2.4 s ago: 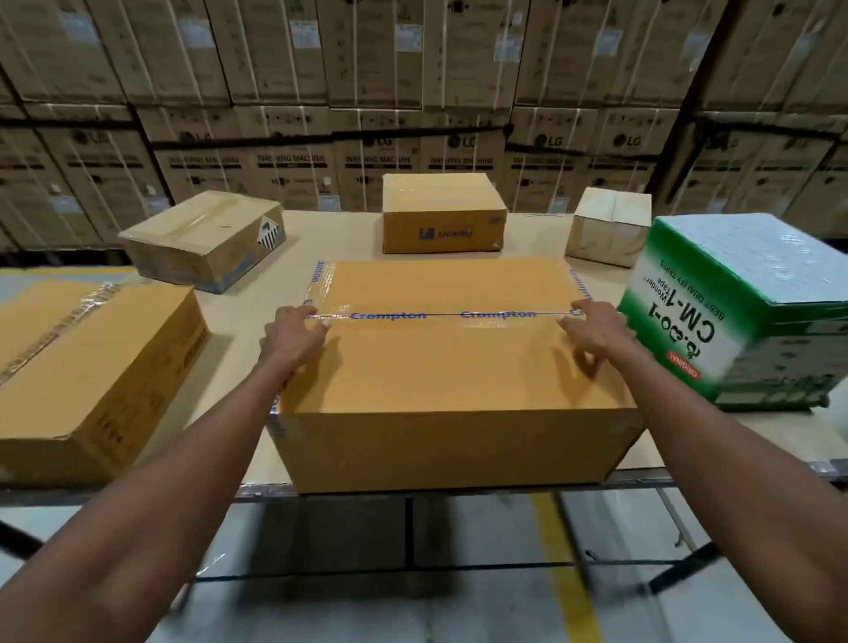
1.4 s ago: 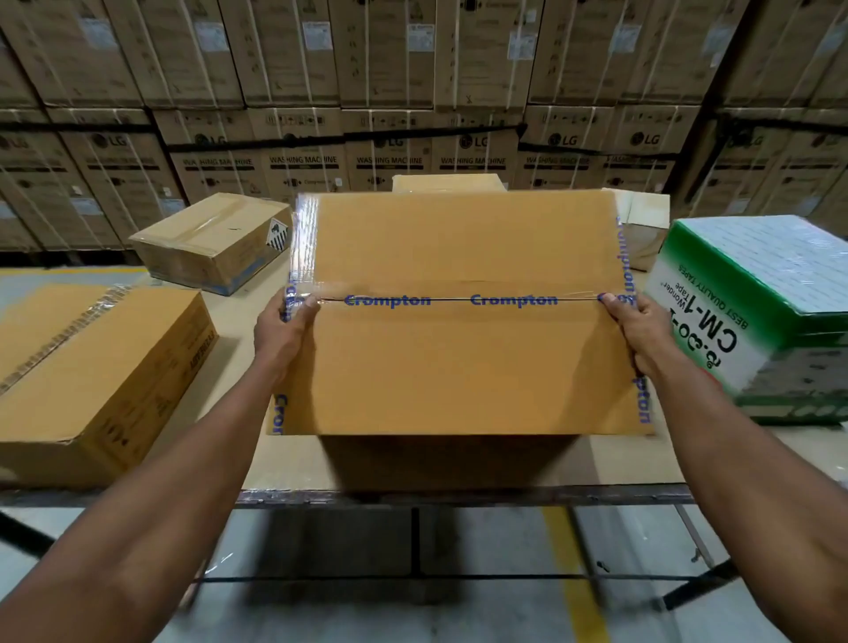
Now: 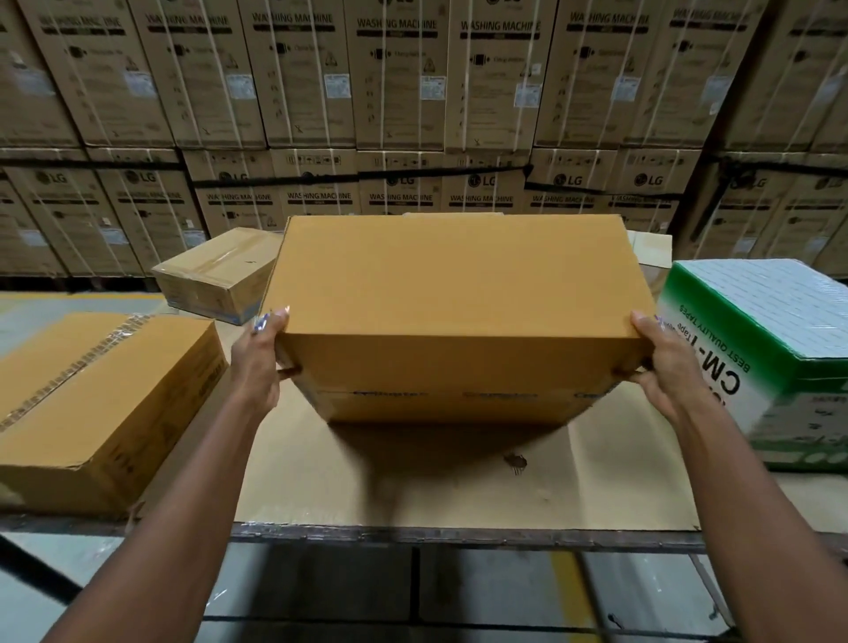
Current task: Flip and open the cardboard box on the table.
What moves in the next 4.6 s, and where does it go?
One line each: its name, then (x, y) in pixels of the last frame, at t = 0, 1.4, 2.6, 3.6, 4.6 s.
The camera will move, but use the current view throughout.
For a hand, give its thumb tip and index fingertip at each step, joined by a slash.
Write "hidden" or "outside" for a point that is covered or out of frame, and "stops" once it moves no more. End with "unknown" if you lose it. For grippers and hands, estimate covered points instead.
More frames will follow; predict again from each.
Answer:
large brown cardboard box: (457, 316) (455, 411) (456, 414) (456, 420) (452, 457)
left hand: (285, 308)/(282, 314) (296, 545)/(297, 503) (294, 554)/(294, 508) (274, 418)/(274, 397) (269, 461)/(275, 472)
right hand: (631, 318)/(630, 316) (617, 543)/(610, 504) (628, 555)/(622, 509) (636, 434)/(657, 411) (681, 509)/(653, 478)

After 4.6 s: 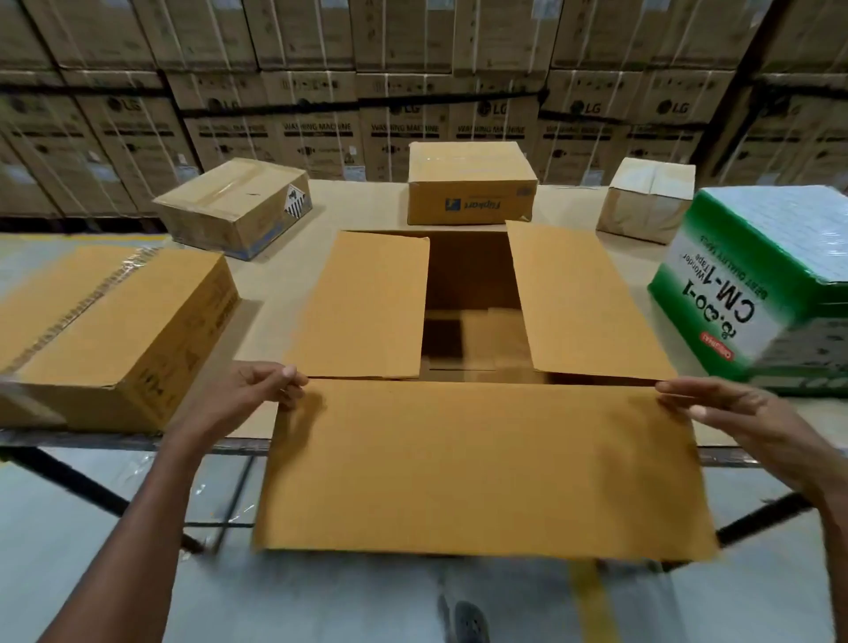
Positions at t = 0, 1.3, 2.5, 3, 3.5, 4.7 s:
large brown cardboard box: (477, 371) (485, 367) (453, 387) (458, 388) (448, 392) (415, 365)
left hand: (302, 372)/(306, 385) (463, 300)/(441, 262) (336, 358)/(304, 340) (338, 356)/(311, 343) (338, 356)/(315, 345) (658, 463)/(667, 444)
right hand: (695, 417)/(668, 391) (478, 444)/(481, 385) (491, 360)/(508, 336) (633, 324)/(664, 302) (622, 350)/(658, 326) (733, 448)/(740, 423)

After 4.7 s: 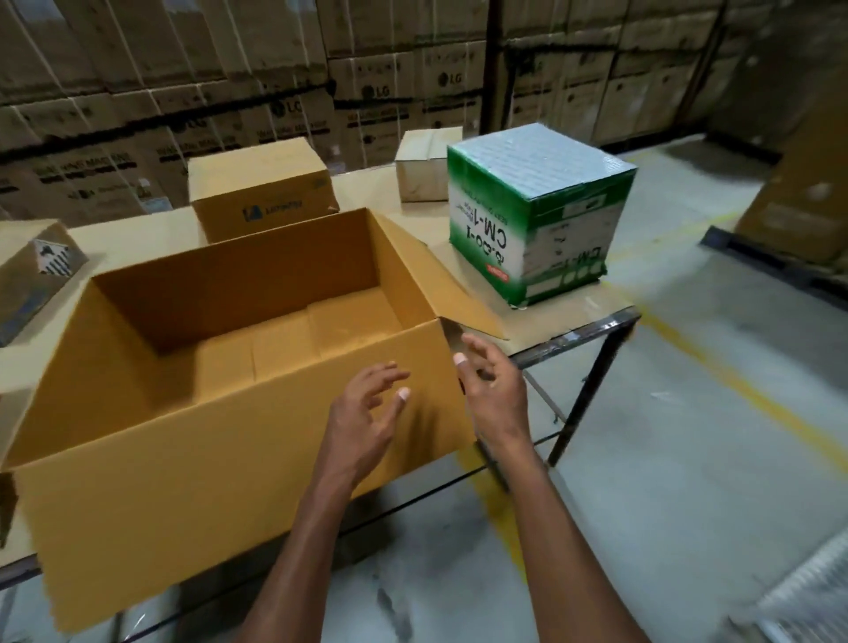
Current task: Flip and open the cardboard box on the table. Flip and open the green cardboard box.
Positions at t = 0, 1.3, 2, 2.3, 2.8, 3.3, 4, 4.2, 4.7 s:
green and white cardboard box: (534, 215) (580, 177) (573, 183) (559, 133) (544, 179) (574, 162) (552, 141) (554, 181) (558, 199)
left hand: (406, 390)/(412, 371) (550, 173)/(513, 170) (551, 176)/(534, 177) (561, 189)/(527, 178) (544, 235)/(534, 222) (535, 122)/(514, 143) (534, 205)/(518, 189) (539, 238)/(519, 226) (551, 241)/(516, 226)
right hand: (459, 354)/(464, 332) (622, 171)/(625, 155) (608, 154)/(599, 162) (611, 161)/(603, 145) (597, 217)/(596, 198) (631, 101)/(605, 116) (614, 175)/(607, 154) (615, 216)/(611, 192) (613, 233)/(609, 205)

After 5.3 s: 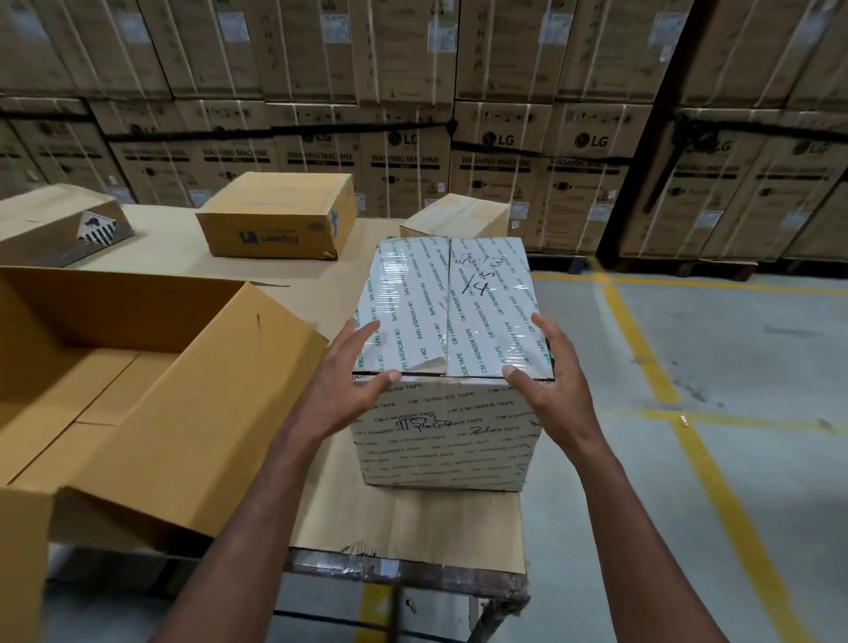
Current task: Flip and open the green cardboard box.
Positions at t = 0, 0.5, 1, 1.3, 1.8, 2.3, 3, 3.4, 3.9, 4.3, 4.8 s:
green and white cardboard box: (449, 365) (442, 360) (440, 364) (449, 361) (452, 361) (450, 360) (448, 360) (450, 369) (451, 372) (440, 406) (442, 413)
left hand: (397, 370)/(376, 316) (289, 330)/(290, 323) (327, 359)/(324, 336) (376, 348)/(377, 337) (413, 321)/(404, 327) (425, 318)/(403, 339) (376, 311)/(377, 335) (413, 404)/(417, 364) (432, 389)/(414, 404) (431, 367)/(428, 370) (426, 262)/(408, 237)
right hand: (509, 369)/(532, 315) (496, 367)/(523, 320) (487, 369)/(512, 327) (547, 328)/(548, 319) (598, 383)/(611, 391) (581, 388)/(614, 384) (575, 318)/(554, 321) (481, 398)/(482, 363) (481, 416)/(483, 397) (460, 467)/(462, 446) (463, 468)/(467, 447)

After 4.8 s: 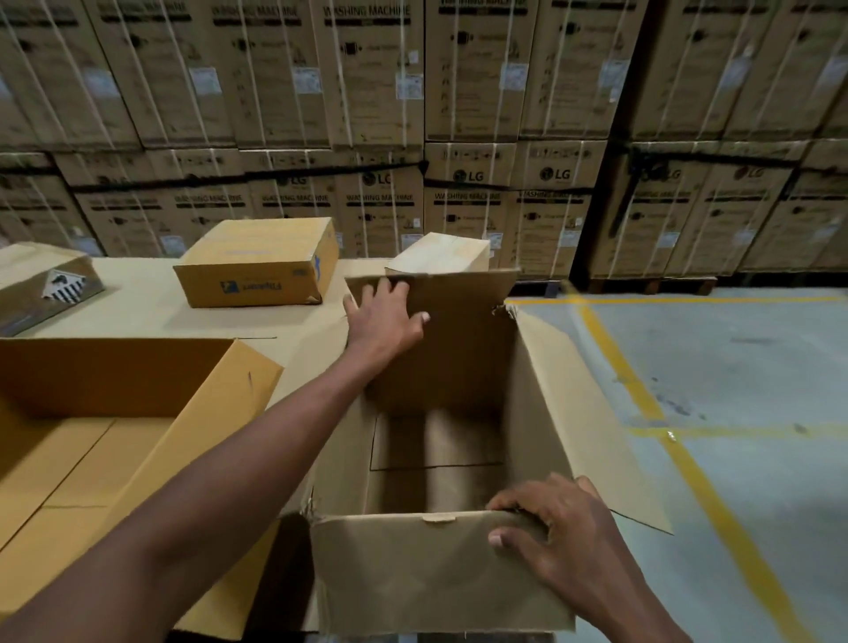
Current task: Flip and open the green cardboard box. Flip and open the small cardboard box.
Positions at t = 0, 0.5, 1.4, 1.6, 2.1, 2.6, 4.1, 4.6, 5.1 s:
green and white cardboard box: (444, 457) (447, 460) (381, 457) stops
small pale cardboard box: (440, 256) (440, 256) (440, 256) (440, 256) (440, 256) (440, 256) (456, 261) (451, 261) (434, 239)
left hand: (425, 312)/(404, 288) (414, 335)/(404, 303) (694, 438)/(676, 419) (769, 467)/(766, 455) (739, 415)/(726, 397) (643, 336)/(627, 333) (436, 263)/(416, 270) (429, 262)/(421, 275) (443, 263)/(421, 258)
right hand: (492, 536)/(491, 510) (492, 531)/(495, 499) (731, 468)/(723, 442) (798, 473)/(781, 456) (764, 407)/(748, 402) (649, 336)/(641, 337) (462, 237)/(455, 240) (454, 236)/(446, 239) (452, 235)/(441, 223)

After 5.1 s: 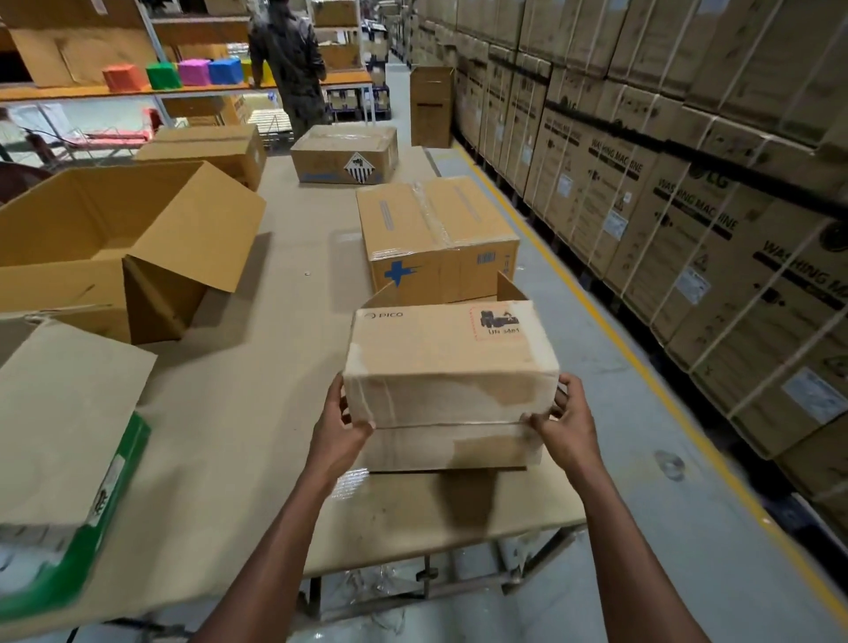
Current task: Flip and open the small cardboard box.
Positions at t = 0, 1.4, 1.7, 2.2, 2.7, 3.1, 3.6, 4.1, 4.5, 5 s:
small pale cardboard box: (450, 384) (461, 413) (460, 409) (444, 412) (443, 411) (452, 413) (454, 418) (453, 423) (452, 438) (459, 431)
left hand: (374, 423)/(354, 376) (390, 455)/(366, 424) (373, 422)/(352, 405) (336, 431)/(327, 407) (363, 425)/(351, 402) (359, 428)/(350, 400) (402, 404)/(394, 379) (394, 365)/(398, 383) (411, 482)/(416, 480) (441, 411)/(443, 379)
right hand: (525, 420)/(546, 382) (543, 495)/(550, 477) (546, 484)/(550, 474) (553, 490)/(554, 477) (458, 469)/(444, 450) (526, 418)/(533, 388) (554, 420)/(563, 406) (636, 383)/(587, 382) (470, 484)/(477, 441) (461, 497)/(469, 454)

